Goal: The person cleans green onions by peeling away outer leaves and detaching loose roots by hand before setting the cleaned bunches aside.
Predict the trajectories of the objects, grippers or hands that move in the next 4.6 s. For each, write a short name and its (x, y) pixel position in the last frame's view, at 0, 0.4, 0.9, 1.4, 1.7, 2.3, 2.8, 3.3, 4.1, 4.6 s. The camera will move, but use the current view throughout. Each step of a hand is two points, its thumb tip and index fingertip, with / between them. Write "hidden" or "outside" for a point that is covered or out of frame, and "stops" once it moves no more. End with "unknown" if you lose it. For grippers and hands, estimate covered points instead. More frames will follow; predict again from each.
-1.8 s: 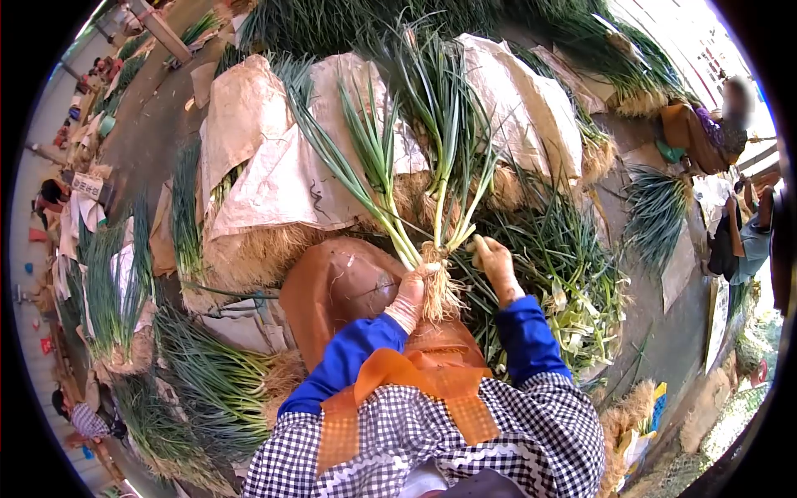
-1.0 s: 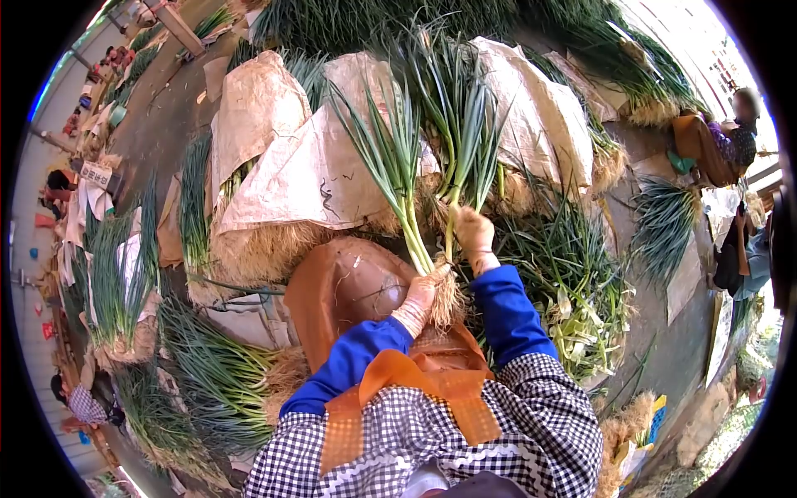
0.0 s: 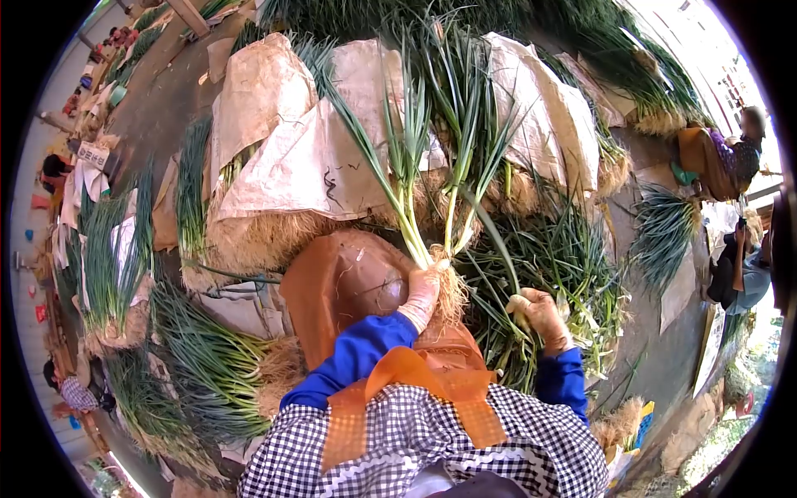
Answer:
bunch of green onions: (421, 193) (421, 173) (409, 169) (422, 186) (427, 191) (425, 196) (433, 191) (428, 182) (425, 191) (425, 192)
left hand: (443, 261)/(443, 261) (450, 265)/(444, 252) (443, 255)/(447, 255) (451, 265)/(447, 265) (450, 268)/(450, 264) (453, 271)/(447, 265) (439, 260)/(448, 255) (408, 248)/(423, 234) (428, 259)/(440, 247) (428, 265)/(436, 250)
right hand: (511, 300)/(511, 308) (446, 201)/(444, 213) (452, 218)/(449, 232) (455, 226)/(466, 226) (467, 218)/(458, 224) (466, 258)/(471, 267) (486, 296)/(495, 300) (461, 294)/(457, 283) (455, 326)/(456, 324) (453, 253)/(458, 267)

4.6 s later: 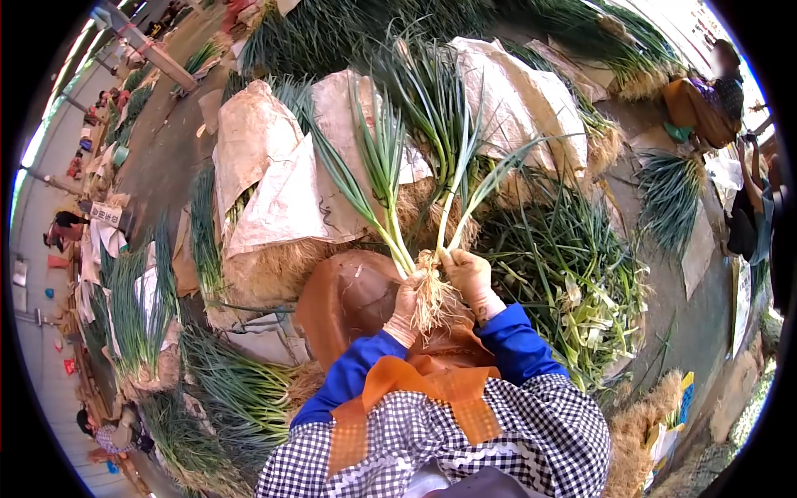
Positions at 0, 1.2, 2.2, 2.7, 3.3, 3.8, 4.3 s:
left hand: (420, 271)/(428, 256) (430, 279)/(441, 271) (441, 263)/(451, 257) (415, 244)/(423, 241) (426, 262)/(433, 257) (427, 277)/(434, 268) (441, 283)/(443, 276)
right hand: (442, 256)/(450, 268) (459, 257)/(447, 259) (464, 242)/(450, 230) (552, 283)/(546, 290) (513, 304)/(512, 294) (453, 226)/(457, 223) (447, 135)/(446, 143)

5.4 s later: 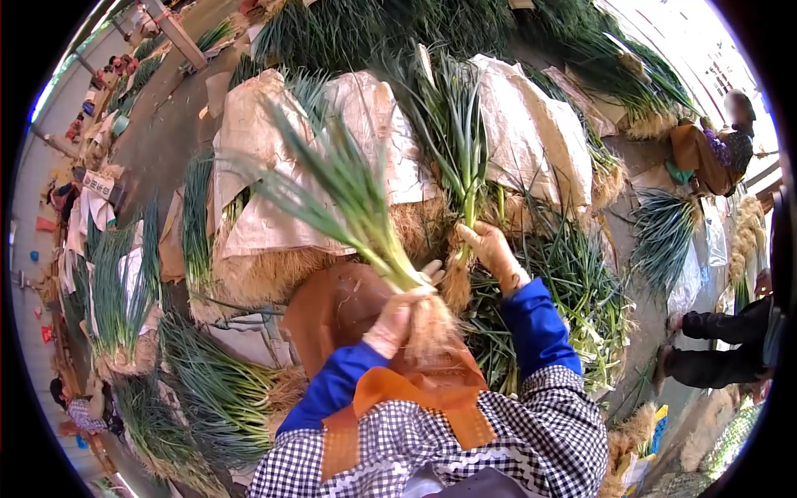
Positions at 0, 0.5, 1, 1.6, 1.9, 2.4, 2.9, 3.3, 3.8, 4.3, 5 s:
bunch of green onions: (367, 230) (401, 227) (404, 233) (404, 231) (405, 233) (399, 240) (392, 236) (396, 235) (339, 221) (351, 225) (393, 237)
green onion: (468, 187) (452, 209) (454, 216) (445, 211) (443, 217) (449, 223) hidden hidden hidden hidden hidden
green onion: hidden hidden hidden hidden hidden hidden hidden hidden (479, 175) (485, 158) (434, 225)
left hand: (428, 290)/(431, 273) (439, 299)/(443, 290) (439, 296)/(442, 284) (435, 294)/(444, 289) (431, 296)/(444, 291) (419, 296)/(429, 294) (420, 296)/(427, 292) (416, 296)/(424, 292) (363, 290)/(369, 269) (402, 279)/(412, 258) (432, 293)/(441, 290)
right hand: (460, 227)/(461, 231) (477, 306)/(471, 311) (467, 254)/(453, 267) (520, 293)/(522, 298) (451, 241)/(434, 245) (464, 281)/(467, 294) (420, 280)/(424, 273) (452, 286)/(453, 291) (448, 318)/(448, 311) (485, 199)/(487, 203) (490, 296)/(486, 299)

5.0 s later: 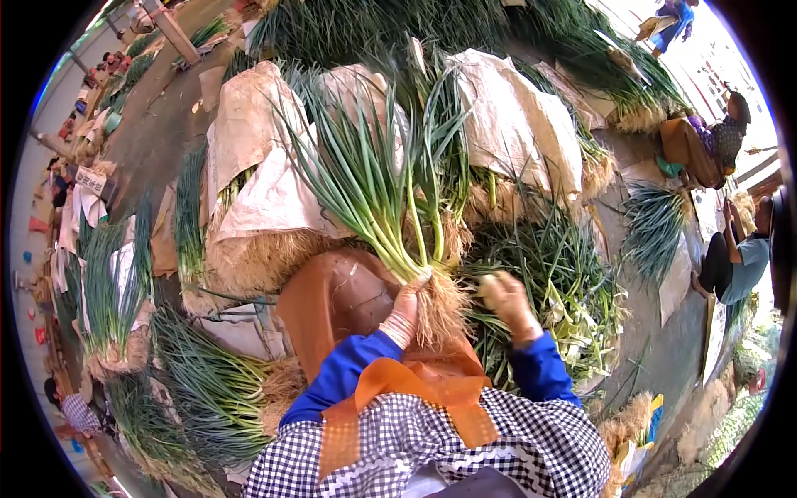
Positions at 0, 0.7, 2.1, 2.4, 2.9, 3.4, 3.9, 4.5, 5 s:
green onion: (433, 193) (439, 193) (431, 209) (465, 199) (467, 210) (451, 208) (450, 194) (448, 206) (452, 198)
left hand: (427, 273)/(436, 270) (417, 270)/(429, 266) (410, 276)/(425, 273) (414, 272)/(434, 270) (412, 270)/(430, 268) (405, 274)/(423, 273) (413, 277)/(429, 279) (425, 286)/(432, 281) (426, 288)/(436, 282)
right hand: (485, 275)/(481, 279) (461, 275)/(457, 280) (434, 250)/(419, 258) (432, 253)/(422, 266) (437, 261)/(417, 258) (431, 253)/(411, 259) (430, 262)/(423, 255) (435, 219)/(440, 223) (468, 251)/(453, 256)

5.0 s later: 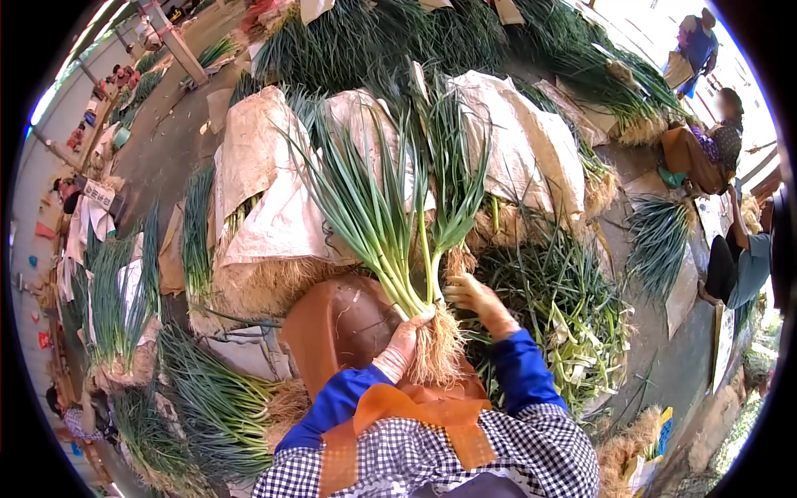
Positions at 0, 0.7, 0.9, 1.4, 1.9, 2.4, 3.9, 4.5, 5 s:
bunch of green onions: (398, 247) (354, 223) (387, 243) (401, 246) (396, 247) (401, 243) (404, 245) (404, 245) (395, 246)
green onion: hidden (462, 191) (459, 217) (440, 221) (447, 225) (454, 229) (451, 224) (454, 230) (445, 232)
left hand: (428, 314)/(438, 309) (376, 282)/(388, 264) (420, 300)/(426, 285) (426, 309)/(440, 307) (421, 306)/(432, 304) (416, 306)/(434, 302) (432, 307)/(439, 305) (424, 307)/(432, 304) (408, 305)/(426, 301)
right hand: (469, 278)/(455, 282) (463, 227)/(464, 228) (458, 257)/(457, 254) (443, 251)/(449, 251) (434, 268)/(444, 275) (456, 239)/(454, 243) (444, 245)/(455, 248) (471, 273)/(466, 288) (559, 301)/(559, 303)

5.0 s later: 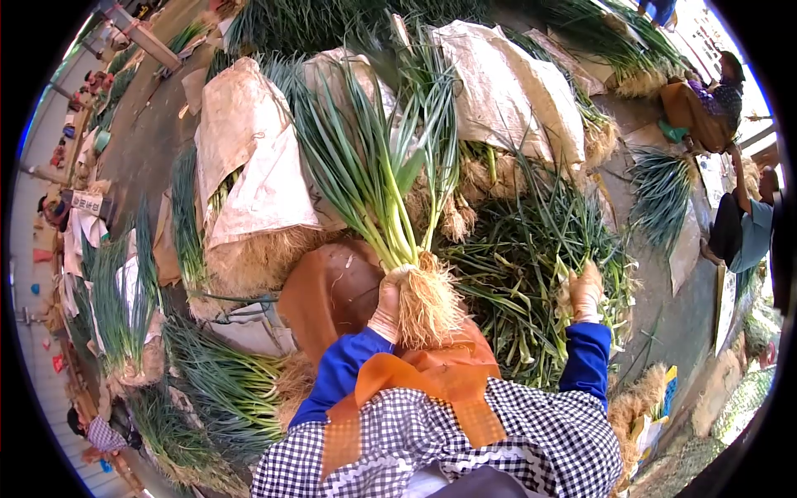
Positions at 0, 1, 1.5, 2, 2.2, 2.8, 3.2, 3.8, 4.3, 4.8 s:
bunch of green onions: (386, 205) (388, 209) (353, 208) (378, 217) (368, 225) (349, 254) (346, 257) (339, 272) (239, 291) (180, 351)
left hand: (405, 268)/(424, 262) (405, 269)/(424, 258) (343, 279)/(369, 265) (357, 288)/(387, 273) (346, 299)/(377, 290) (358, 305)/(390, 293) (346, 325)/(374, 313) (349, 339)/(375, 329) (247, 394)/(275, 366) (203, 405)/(207, 377)
right hand: (565, 256)/(565, 258) (456, 228)/(464, 204) (606, 204)/(602, 201) (457, 288)/(446, 273) (455, 275)/(449, 280) (485, 223)/(480, 219) (549, 263)/(548, 261) (363, 245)/(352, 234) (372, 118)/(358, 113) (244, 380)/(225, 373)

